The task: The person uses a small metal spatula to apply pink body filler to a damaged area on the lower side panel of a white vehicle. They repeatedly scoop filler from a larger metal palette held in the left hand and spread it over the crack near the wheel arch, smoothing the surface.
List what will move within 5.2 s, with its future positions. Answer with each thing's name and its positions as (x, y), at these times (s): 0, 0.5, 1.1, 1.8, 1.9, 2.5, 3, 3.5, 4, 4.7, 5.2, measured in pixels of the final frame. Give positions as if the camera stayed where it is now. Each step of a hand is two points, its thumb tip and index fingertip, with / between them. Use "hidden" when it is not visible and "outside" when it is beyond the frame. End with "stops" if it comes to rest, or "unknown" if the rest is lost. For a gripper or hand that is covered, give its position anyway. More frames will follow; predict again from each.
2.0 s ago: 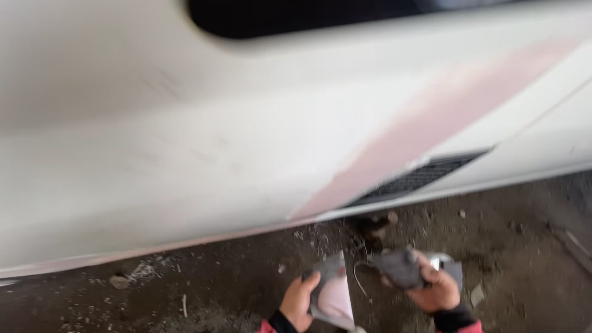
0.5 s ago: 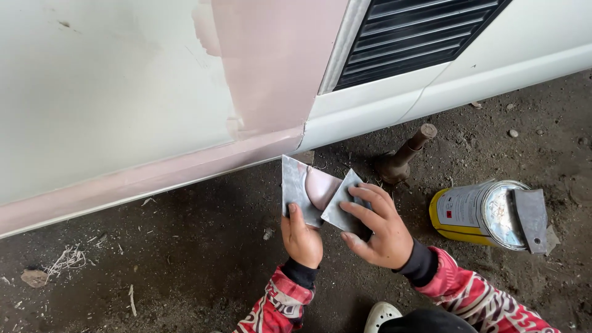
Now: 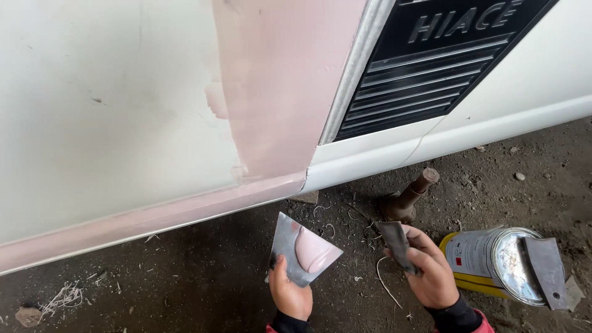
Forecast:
large metal palette with pink filler: (302, 250) (300, 217) (273, 228) (285, 240) (285, 240) (290, 239) (291, 240) (294, 240) (303, 238) (285, 231) (280, 234)
small metal spatula: (396, 245) (337, 232) (355, 220) (317, 155) (315, 155) (310, 150) (308, 151) (332, 138) (330, 237) (323, 229) (317, 242)
left hand: (278, 256)/(285, 242) (283, 233)/(293, 214) (245, 243)/(250, 218) (259, 251)/(266, 230) (261, 251)/(269, 232) (263, 250)/(276, 235) (265, 251)/(277, 235) (269, 250)/(278, 230) (287, 238)/(294, 219) (278, 249)/(277, 229) (275, 254)/(273, 237)
right hand: (412, 252)/(398, 227) (341, 264)/(336, 230) (373, 211)/(348, 199) (323, 168)/(307, 167) (321, 168)/(305, 166) (320, 164)/(305, 160) (318, 165)/(300, 161) (337, 151)/(323, 148) (353, 258)/(332, 242) (331, 257)/(318, 234) (328, 269)/(312, 252)

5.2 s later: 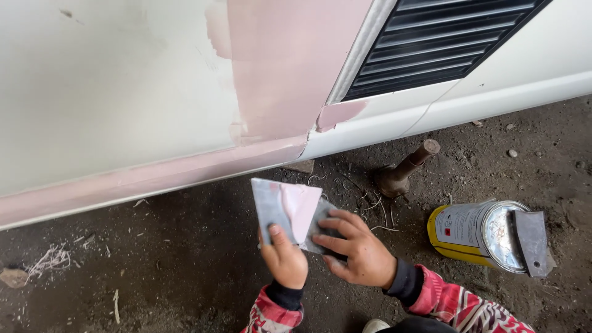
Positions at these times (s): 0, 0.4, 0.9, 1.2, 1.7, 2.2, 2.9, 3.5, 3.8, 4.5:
large metal palette with pink filler: (286, 209) (275, 210) (270, 220) (275, 220) (279, 221) (281, 222) (286, 221) (298, 216) (315, 211) (305, 211)
small metal spatula: (324, 228) (360, 160) (356, 128) (359, 119) (358, 121) (370, 121) (361, 135) (342, 219) (342, 201) (333, 218)
left hand: (275, 228)/(278, 210) (253, 224)/(254, 203) (248, 229)/(252, 216) (251, 228)/(255, 219) (256, 229)/(262, 218) (259, 229)/(266, 218) (259, 227)/(270, 212) (275, 212)/(283, 195) (308, 224)/(309, 205) (291, 210)/(301, 195)
right hand: (329, 261)/(316, 237) (350, 183)/(362, 157) (332, 148)/(348, 127) (333, 136)/(348, 116) (331, 138)/(345, 119) (345, 137)/(361, 116) (341, 150)/(354, 129) (351, 241)/(330, 217) (343, 233)/(333, 204) (352, 253)/(332, 234)

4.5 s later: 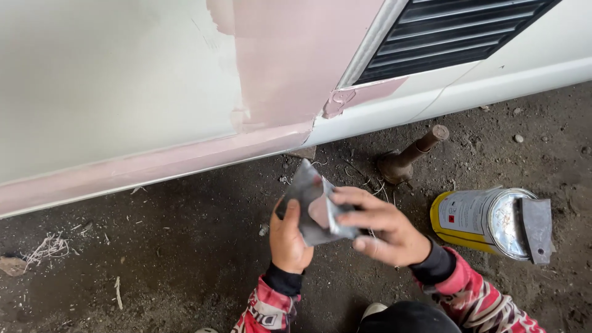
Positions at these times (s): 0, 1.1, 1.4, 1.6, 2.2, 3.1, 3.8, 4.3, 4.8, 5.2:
large metal palette with pink filler: (308, 202) (244, 200) (245, 199) (253, 198) (264, 203) (272, 203) (276, 204) (280, 204) (283, 202) (284, 207)
small metal spatula: (339, 210) (318, 192) (354, 155) (361, 127) (345, 114) (346, 116) (344, 113) (369, 108) (389, 117) (309, 215)
left hand: (293, 201)/(304, 186) (219, 210)/(217, 193) (221, 204)/(224, 187) (226, 205)/(228, 193) (236, 205)/(244, 192) (246, 205)/(254, 191) (250, 206)/(259, 192) (253, 205)/(261, 191) (258, 202)/(266, 188) (268, 202)/(283, 182)
right hand: (358, 246)/(338, 227) (339, 186)/(320, 178) (349, 174)/(365, 156) (346, 147)/(350, 140) (341, 133)/(327, 125) (346, 137)/(332, 128) (348, 134)/(330, 120) (367, 129)/(350, 117) (371, 150)/(374, 122) (329, 251)/(304, 228)

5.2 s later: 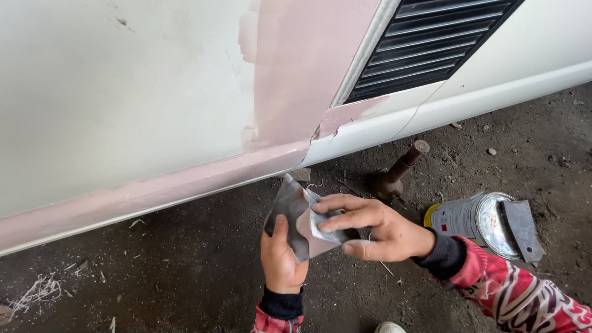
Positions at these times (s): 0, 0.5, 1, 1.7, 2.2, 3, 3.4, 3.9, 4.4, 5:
large metal palette with pink filler: (296, 219) (298, 215) (272, 214) (289, 210) (255, 214) (291, 226) (297, 227) (294, 223) (287, 224) (300, 220)
small metal spatula: (327, 220) (340, 184) (325, 217) (329, 206) (344, 179) (332, 150) (333, 148) (348, 165) (329, 172) (336, 217)
left hand: (281, 216)/(292, 196) (280, 221)/(284, 202) (269, 224)/(263, 204) (275, 220)/(274, 207) (232, 223)/(228, 208) (269, 225)/(276, 211) (276, 226)/(282, 213) (273, 222)/(277, 211) (266, 223)/(269, 215) (278, 218)/(285, 205)
right hand: (349, 253)/(324, 233) (349, 217)/(329, 191) (341, 253)/(313, 237) (335, 239)/(319, 214) (353, 194)/(342, 169) (334, 167)/(324, 161) (337, 167)/(324, 160) (339, 187)/(341, 167) (318, 187)/(320, 167) (341, 240)/(319, 219)

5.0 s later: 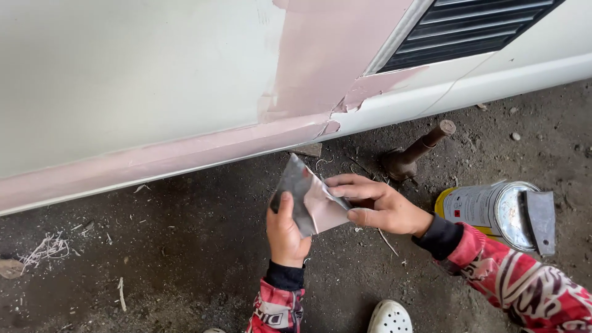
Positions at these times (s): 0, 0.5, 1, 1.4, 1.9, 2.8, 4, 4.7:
large metal palette with pink filler: (310, 197) (317, 188) (294, 185) (303, 192) (262, 185) (285, 197) (294, 195) (304, 196)
small metal spatula: (349, 195) (347, 176) (344, 198) (358, 186) (340, 192) (369, 128) (352, 140) (352, 194)
left hand: (287, 193)/(294, 181) (313, 201)/(310, 181) (288, 198)/(280, 181) (277, 188)/(284, 172) (251, 201)/(239, 184) (264, 204)/(260, 191) (274, 198)/(273, 185) (279, 194)/(286, 175)
right hand: (353, 219)/(331, 196) (350, 212)/(332, 185) (359, 234)/(336, 219) (367, 211)/(348, 190) (351, 206)/(332, 189) (347, 147)/(357, 129) (332, 152)/(341, 140) (365, 221)/(339, 196)

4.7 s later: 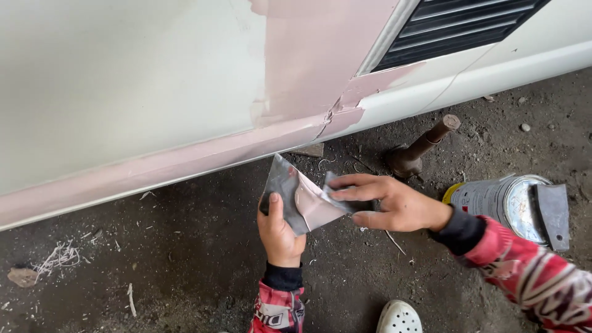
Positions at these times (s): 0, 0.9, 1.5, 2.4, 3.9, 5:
large metal palette with pink filler: (300, 196) (308, 207) (296, 202) (265, 209) (282, 212) (287, 213)
small metal spatula: (346, 193) (343, 208) (337, 210) (351, 185) (336, 138) (346, 137)
left hand: (275, 195)/(282, 176) (293, 201)/(300, 189) (283, 216)/(285, 199) (239, 220)/(238, 207) (257, 218)/(261, 206) (262, 218)/(268, 205)
right hand: (359, 220)/(333, 195) (362, 244)/(338, 221) (351, 241)/(330, 212) (364, 215)/(350, 186) (344, 153)/(325, 145) (355, 155)/(335, 147)

